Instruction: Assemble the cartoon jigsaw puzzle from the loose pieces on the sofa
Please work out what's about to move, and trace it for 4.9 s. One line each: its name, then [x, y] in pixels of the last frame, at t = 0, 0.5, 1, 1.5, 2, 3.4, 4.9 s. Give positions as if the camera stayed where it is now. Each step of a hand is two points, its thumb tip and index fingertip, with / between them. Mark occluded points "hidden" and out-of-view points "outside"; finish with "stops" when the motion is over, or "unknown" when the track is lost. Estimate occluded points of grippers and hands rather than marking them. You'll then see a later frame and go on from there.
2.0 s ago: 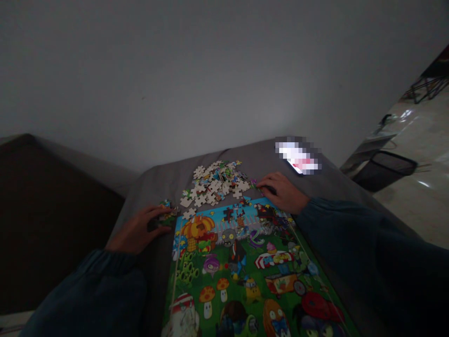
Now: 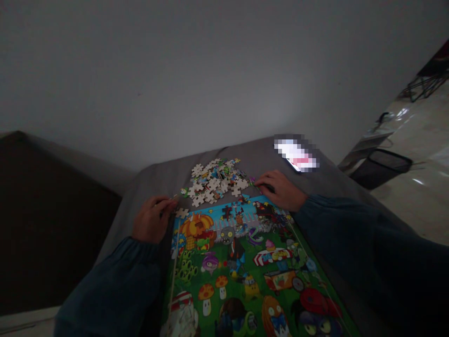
jigsaw piece with pale back: [182, 213] [182, 214] [173, 204] hidden hidden hidden hidden
left hand: [174, 202]/[176, 203] [176, 214]/[181, 204] [174, 208]/[173, 200] [214, 228]/[219, 219] [224, 240]/[228, 216] [220, 240]/[228, 220] [221, 242]/[226, 221]
right hand: [261, 188]/[254, 188] [261, 187]/[253, 187] [261, 187]/[254, 187] [263, 179]/[257, 176] [258, 185]/[254, 176] [244, 178]/[241, 177] [247, 158]/[245, 153]

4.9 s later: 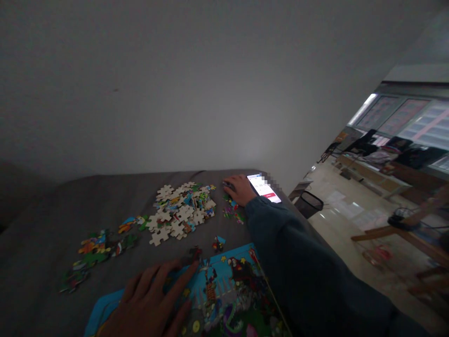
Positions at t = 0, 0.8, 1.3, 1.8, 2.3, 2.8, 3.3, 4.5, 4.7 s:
grey jigsaw piece with pale back: hidden hidden [216, 189] [215, 191] [226, 188] [235, 177] hidden hidden hidden
right hand: [224, 188]/[223, 182] [213, 199]/[210, 191] [212, 200]/[210, 193] [211, 196]/[211, 195] [227, 180]/[227, 180] [237, 176]/[236, 178] [226, 190]/[225, 183] [218, 201]/[205, 192] [218, 201]/[205, 192]

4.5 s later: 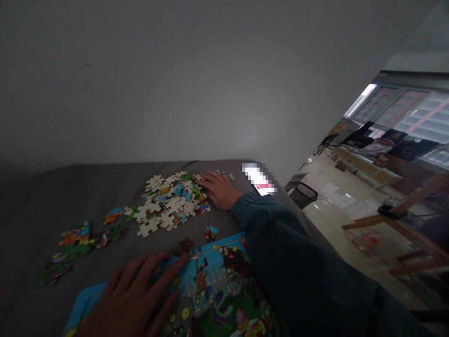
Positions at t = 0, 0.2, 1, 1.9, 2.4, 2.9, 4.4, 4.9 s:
red and white jigsaw piece: hidden hidden hidden hidden [192, 211] [182, 216] [192, 293] [243, 219]
green jigsaw piece: hidden hidden hidden hidden hidden hidden [169, 273] [134, 255]
left hand: [175, 295]/[187, 260] [173, 294]/[186, 260] [174, 293]/[188, 259] [174, 291]/[188, 260] [174, 291]/[191, 261] [171, 283]/[182, 252] [170, 280]/[167, 285] [133, 254]/[141, 242]
right hand: [210, 192]/[197, 183] [211, 192]/[197, 183] [210, 190]/[197, 178] [198, 195]/[192, 180] [186, 226]/[180, 202] [193, 217]/[176, 207] [192, 304]/[195, 291] [241, 216]/[244, 219]

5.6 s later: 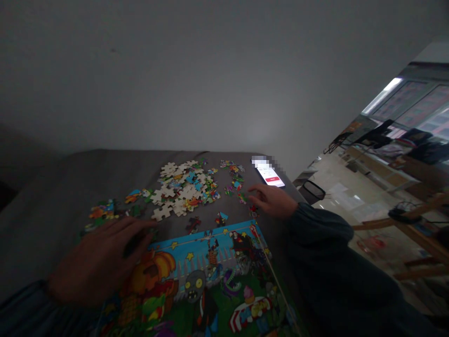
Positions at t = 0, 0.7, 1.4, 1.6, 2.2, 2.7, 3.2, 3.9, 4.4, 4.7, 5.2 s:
orange jigsaw piece: [193, 203] [193, 204] [197, 202] [200, 204] [214, 219] hidden hidden hidden [212, 220] stops
green patterned jigsaw piece: hidden hidden hidden hidden hidden hidden hidden [189, 194] [195, 192] [231, 186] [227, 193]
left hand: [148, 233]/[155, 225] [161, 233]/[173, 220] [153, 230]/[160, 225] [170, 246]/[178, 242] [177, 256]/[186, 251] [176, 257]/[186, 251] [173, 259]/[187, 249] stops
right hand: [249, 198]/[247, 193] [193, 213]/[184, 197] [198, 210]/[190, 200] [201, 214]/[193, 201] [217, 222]/[199, 209] [196, 223]/[193, 217] [174, 220]/[174, 210] [187, 200]/[189, 188] [191, 193]/[196, 192] [228, 186]/[234, 185] [230, 195]/[225, 189]

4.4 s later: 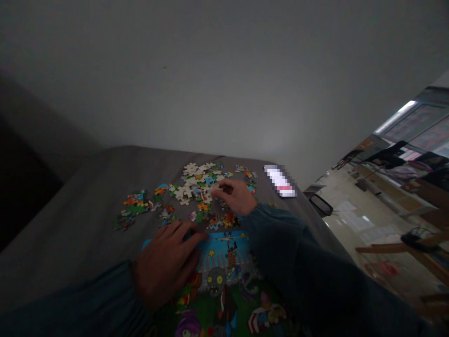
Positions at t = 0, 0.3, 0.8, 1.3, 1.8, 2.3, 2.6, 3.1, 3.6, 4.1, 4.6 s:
green patterned jigsaw piece: [215, 190] [247, 189] [243, 195] hidden hidden hidden hidden hidden hidden hidden hidden
jigsaw piece with pale back: hidden hidden hidden hidden [222, 180] [222, 180] [222, 182] [233, 173] [237, 176] hidden hidden
right hand: [212, 191]/[216, 190] [245, 188]/[251, 188] [247, 197]/[241, 191] [225, 184]/[226, 183] [238, 191]/[237, 184] [220, 186]/[219, 178] [220, 187]/[220, 179] [232, 176]/[235, 173] [237, 179]/[237, 176] [226, 184]/[222, 180] [233, 179]/[229, 176]

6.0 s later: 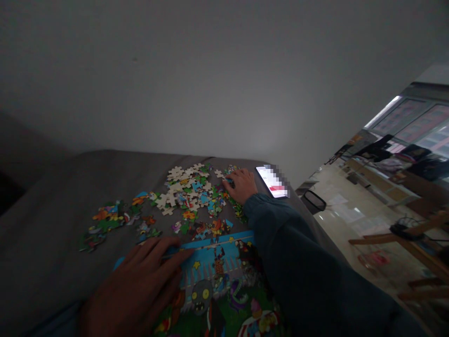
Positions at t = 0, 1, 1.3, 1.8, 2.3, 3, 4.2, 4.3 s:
green jigsaw piece with pale back: hidden hidden hidden [208, 190] [211, 191] [217, 184] hidden hidden
right hand: [223, 181]/[225, 180] [216, 183]/[214, 177] [223, 177]/[223, 169] [208, 199]/[202, 193] [213, 190]/[209, 187] [216, 187]/[213, 181] [206, 195]/[205, 198] [208, 191]/[207, 194]

